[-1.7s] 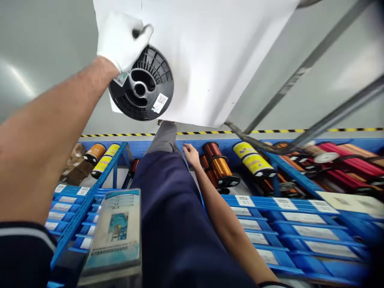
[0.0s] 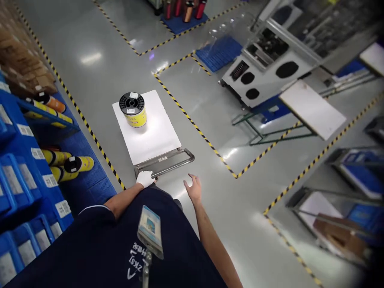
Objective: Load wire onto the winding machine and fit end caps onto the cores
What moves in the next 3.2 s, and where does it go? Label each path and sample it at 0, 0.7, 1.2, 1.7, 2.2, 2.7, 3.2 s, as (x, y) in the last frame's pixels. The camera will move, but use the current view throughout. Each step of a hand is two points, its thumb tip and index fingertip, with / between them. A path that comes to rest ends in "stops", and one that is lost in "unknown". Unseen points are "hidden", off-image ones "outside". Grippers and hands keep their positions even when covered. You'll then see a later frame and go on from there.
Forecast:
black wire spool with yellow wrap: (134, 110) (134, 112) (129, 98) (122, 77) (115, 55) (106, 33) (96, 14)
white platform push cart: (148, 132) (150, 131) (145, 118) (138, 98) (129, 72) (118, 49) (109, 28)
right hand: (185, 183)/(186, 176) (182, 168)/(182, 165) (178, 151)/(179, 149) (166, 131)/(168, 130) (157, 107)/(158, 106) (152, 80)/(154, 78) (142, 55)/(144, 54)

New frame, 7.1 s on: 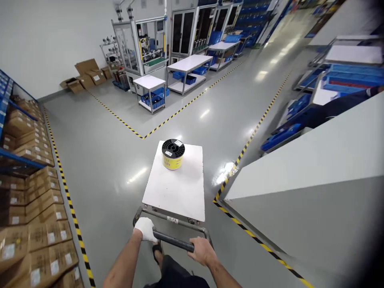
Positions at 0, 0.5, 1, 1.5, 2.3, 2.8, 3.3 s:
black wire spool with yellow wrap: (173, 154) (179, 123) (192, 104) (209, 91) (235, 76) (247, 69) (256, 63)
white platform push cart: (176, 181) (176, 143) (188, 118) (204, 104) (231, 86) (242, 78) (253, 70)
left hand: (156, 241)/(152, 233) (151, 170)/(148, 166) (164, 134)/(161, 133) (181, 115)/(179, 115) (214, 94)/(211, 95) (232, 83)/(228, 86) (245, 75)/(241, 77)
right hand: (189, 252)/(191, 249) (171, 184)/(174, 184) (176, 146)/(178, 147) (192, 125)/(195, 127) (225, 102)/(227, 104) (244, 91)/(244, 92) (256, 80)/(256, 81)

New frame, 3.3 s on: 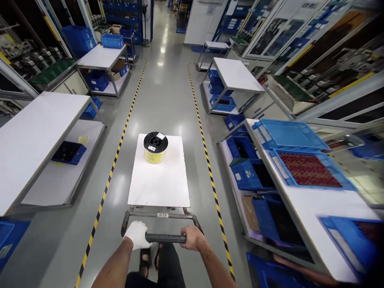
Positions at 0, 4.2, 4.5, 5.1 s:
black wire spool with yellow wrap: (155, 147) (162, 33) (159, 30) (154, 25)
white platform push cart: (159, 171) (166, 38) (164, 35) (160, 29)
right hand: (183, 245)/(183, 239) (179, 39)/(179, 41) (177, 36)/(177, 37) (173, 31)/(172, 31)

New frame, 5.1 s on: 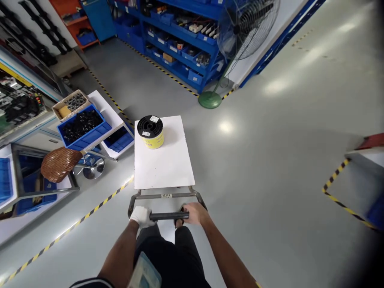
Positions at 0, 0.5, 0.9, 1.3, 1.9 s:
black wire spool with yellow wrap: (151, 131) (153, 104) (149, 86) (144, 72) (128, 61)
white platform push cart: (163, 154) (166, 120) (165, 99) (160, 83) (141, 70)
left hand: (155, 220)/(150, 216) (178, 169)/(171, 170) (180, 136)/(175, 139) (179, 111)/(174, 114) (163, 82)/(160, 86)
right hand: (186, 219)/(187, 213) (202, 162)/(201, 159) (201, 128)/(200, 127) (194, 99)/(193, 99) (175, 73)/(174, 75)

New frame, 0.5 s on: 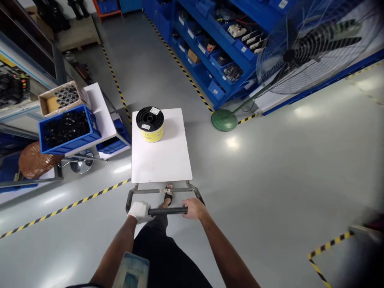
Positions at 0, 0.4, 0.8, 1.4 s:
black wire spool with yellow wrap: (151, 124) (154, 100) (153, 79) (140, 56)
white platform push cart: (160, 146) (168, 120) (168, 97) (152, 71)
left hand: (153, 217)/(147, 212) (169, 175)/(163, 175) (177, 142)/(171, 142) (171, 98)/(166, 101)
right hand: (183, 215)/(183, 210) (196, 173)/(196, 170) (201, 132)/(199, 131) (190, 89)/(188, 90)

